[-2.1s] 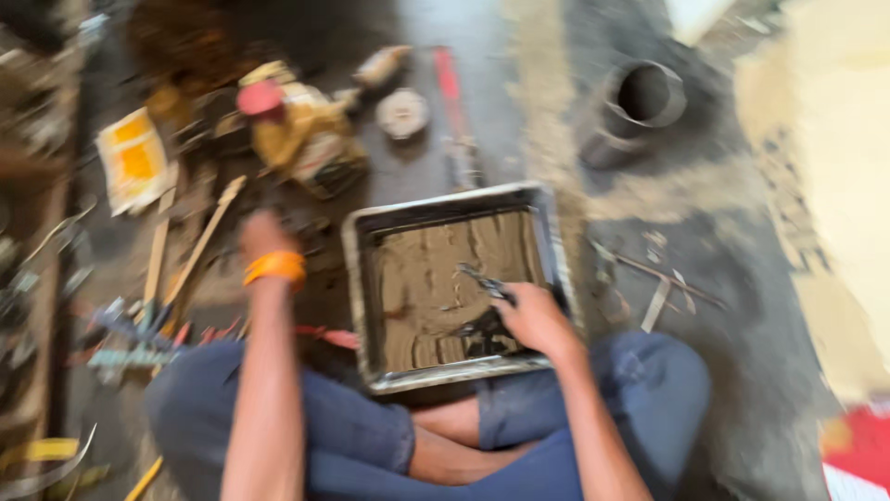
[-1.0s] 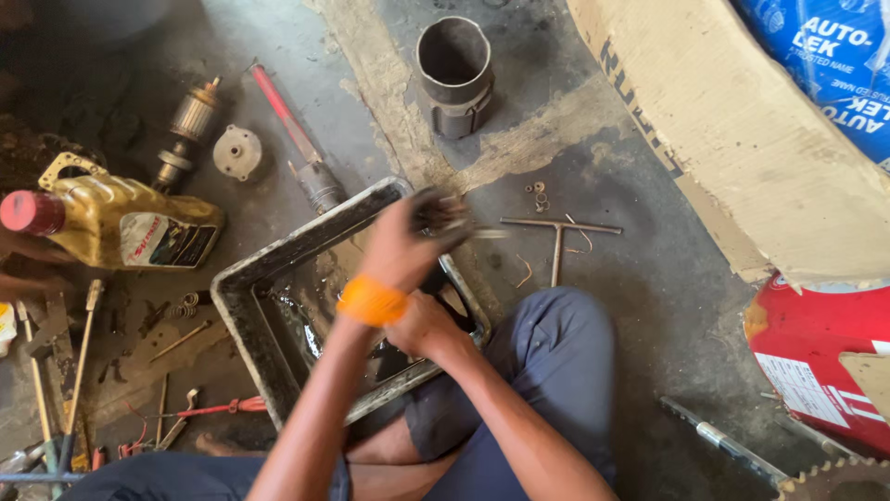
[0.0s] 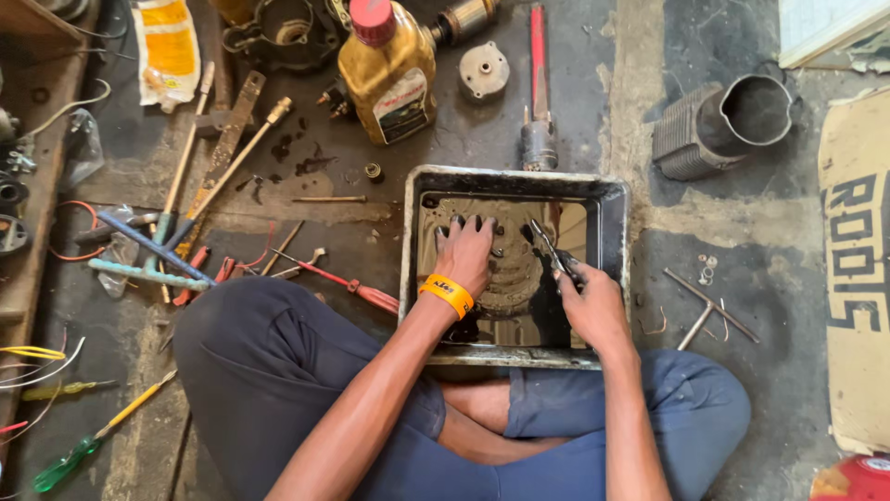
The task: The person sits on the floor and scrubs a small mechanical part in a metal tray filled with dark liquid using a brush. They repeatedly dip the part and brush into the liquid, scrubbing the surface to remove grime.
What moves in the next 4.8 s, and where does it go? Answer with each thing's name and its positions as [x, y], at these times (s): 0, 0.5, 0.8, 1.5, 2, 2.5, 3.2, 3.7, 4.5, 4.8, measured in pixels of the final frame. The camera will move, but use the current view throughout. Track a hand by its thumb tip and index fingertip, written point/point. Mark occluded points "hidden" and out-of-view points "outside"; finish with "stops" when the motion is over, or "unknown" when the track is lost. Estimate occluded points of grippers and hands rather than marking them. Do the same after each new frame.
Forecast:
small dark cleaning brush: [555, 255] [550, 254] [555, 251] [557, 250] [552, 252] [547, 249] [538, 267] [513, 260] [520, 271] [524, 255]
small forked metal part: [488, 245] [500, 241] [512, 242] [512, 247] [498, 232] [502, 219] [493, 232] [486, 242] [490, 241] [489, 232]
left hand: [480, 261]/[489, 221] [488, 265]/[496, 222] [496, 267]/[497, 235] [492, 257]/[489, 214] [489, 258]/[480, 213] [478, 255]/[482, 218] [486, 244]/[486, 232] [482, 253]/[471, 243] [472, 240]/[467, 233] [471, 247]/[468, 240]
right hand: [561, 275]/[563, 267] [558, 271]/[563, 266] [561, 269]/[565, 260] [563, 269]/[566, 262] [562, 270]/[564, 267] [559, 272]/[563, 269] [554, 288]/[558, 287] [525, 283]/[525, 275] [528, 285]/[526, 278] [531, 282]/[533, 272]

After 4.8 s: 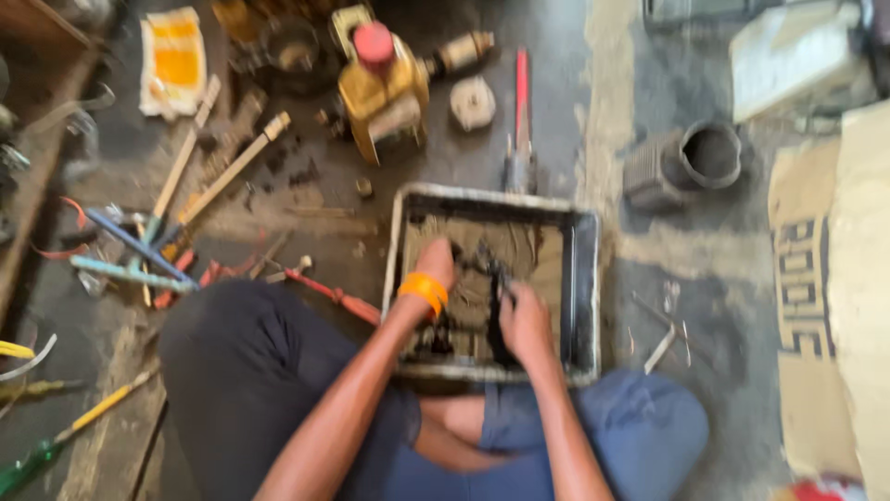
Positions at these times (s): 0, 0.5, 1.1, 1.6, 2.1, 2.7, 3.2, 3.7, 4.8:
small dark cleaning brush: [498, 278] [498, 270] [490, 298] [495, 313] [502, 303] [495, 306] [504, 283] [497, 280] [504, 277]
small forked metal part: [467, 259] [468, 262] [464, 270] [462, 278] [466, 272] [464, 276] [463, 252] [469, 258] [471, 260]

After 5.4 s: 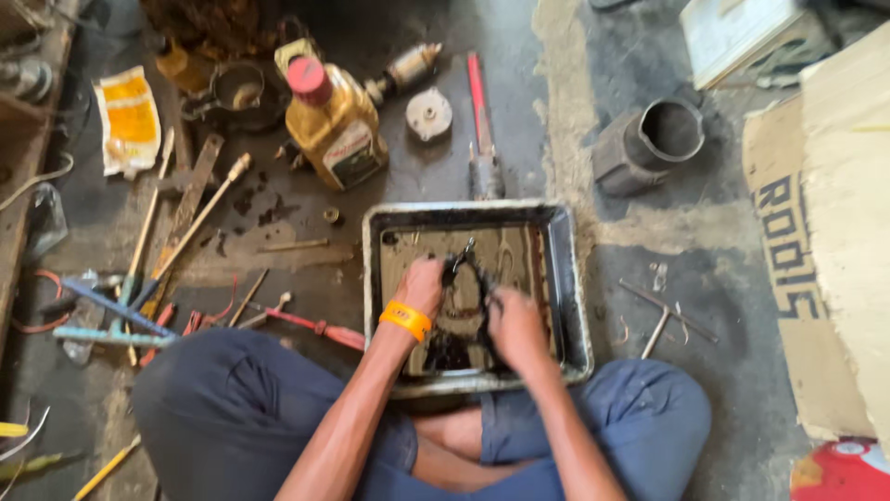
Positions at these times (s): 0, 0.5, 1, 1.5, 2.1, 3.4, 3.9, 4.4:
small dark cleaning brush: [484, 287] [485, 278] [484, 276] [490, 266] [482, 279] [487, 276] stops
left hand: [433, 270]/[443, 266] [431, 262]/[444, 254] [433, 264]/[451, 245] [432, 269]/[448, 250] [434, 271]/[448, 254] [441, 269]/[451, 249] [442, 269]/[456, 254] [444, 274]/[456, 258]
right hand: [493, 304]/[489, 300] [493, 299]/[493, 291] [495, 295]/[495, 288] [501, 289]/[500, 281] [488, 291]/[482, 293] [489, 289]/[489, 284] [499, 298]/[499, 289] [501, 296]/[500, 287]

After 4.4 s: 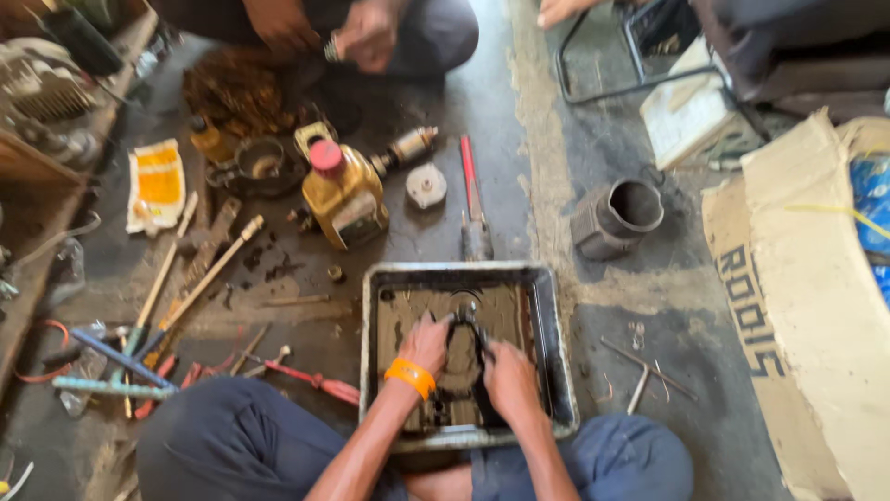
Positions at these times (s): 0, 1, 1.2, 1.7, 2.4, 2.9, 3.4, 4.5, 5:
left hand: [436, 341]/[448, 325] [436, 330]/[438, 315] [430, 334]/[438, 323] [433, 336]/[434, 332] stops
right hand: [490, 362]/[490, 353] [498, 355]/[498, 350] [481, 365]/[481, 367] [478, 368]/[479, 360] stops

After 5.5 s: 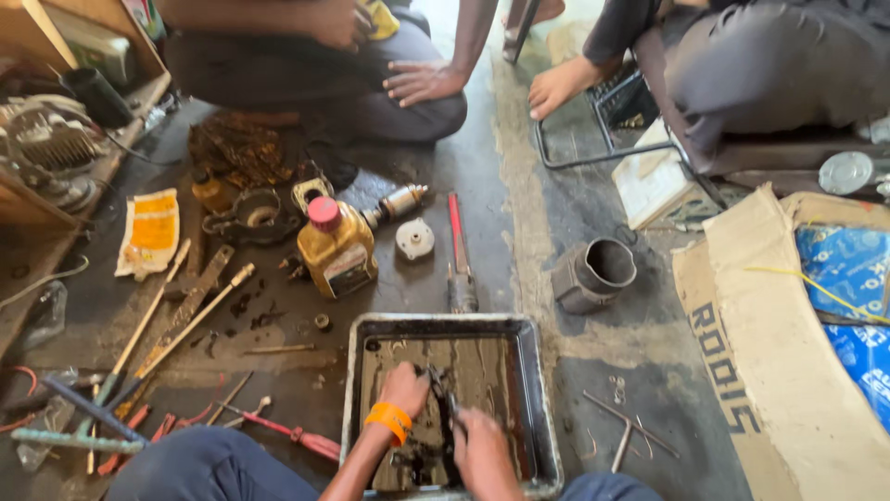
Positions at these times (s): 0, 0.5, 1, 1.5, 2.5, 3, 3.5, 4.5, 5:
small dark cleaning brush: [449, 404] [452, 409] [460, 397] [469, 392] [464, 384] [469, 381] [470, 379] [460, 393] [449, 396]
small forked metal part: [430, 377] [433, 377] [436, 373] [438, 369] [435, 363] [437, 362] [439, 360] [437, 366] [431, 371]
left hand: [427, 373]/[415, 383] [426, 372]/[419, 376] [429, 370]/[414, 373] [433, 371]/[416, 373] [431, 369]/[432, 355] [425, 370]/[431, 355] [422, 372]/[426, 359] stops
right hand: [462, 424]/[461, 412] [460, 418]/[457, 414] [463, 422]/[460, 414] [474, 417]/[472, 410] [471, 400]/[471, 397] [471, 406]/[467, 400] [474, 408]/[471, 401] [470, 413]/[468, 409] [470, 413]/[464, 412]

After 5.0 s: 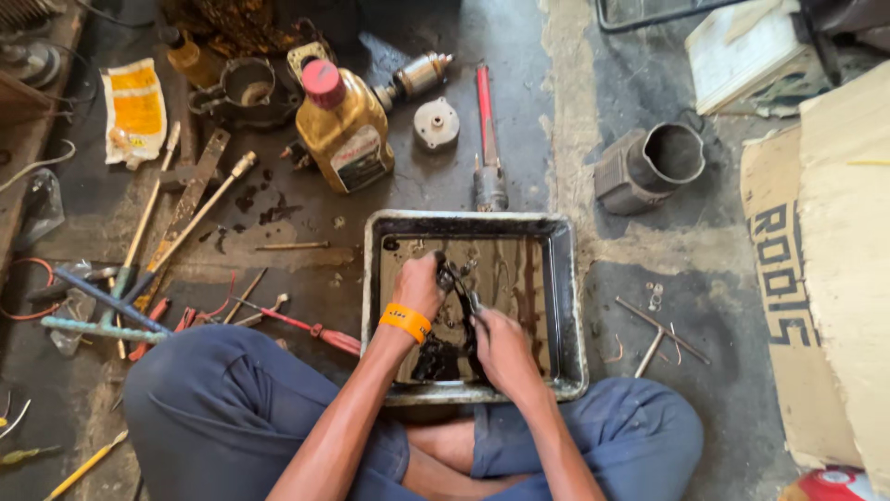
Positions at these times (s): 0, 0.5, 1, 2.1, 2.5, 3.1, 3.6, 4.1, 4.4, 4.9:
small dark cleaning brush: [467, 298] [478, 302] [472, 296] [489, 295] [492, 291] [494, 291] [492, 296] [478, 296] [474, 302] [472, 304]
left hand: [437, 277]/[441, 261] [436, 274]/[440, 261] [440, 277]/[442, 257] [445, 272]/[441, 235] [456, 279]/[456, 264] [461, 275]/[458, 263] [443, 277]/[440, 254] [435, 278]/[432, 268] stops
right hand: [489, 316]/[483, 314] [484, 314]/[482, 309] [482, 310]/[479, 301] [495, 314]/[500, 308] [501, 312]/[503, 307] [505, 310]/[508, 305] [503, 313]/[504, 310] [494, 314]/[489, 312] stops

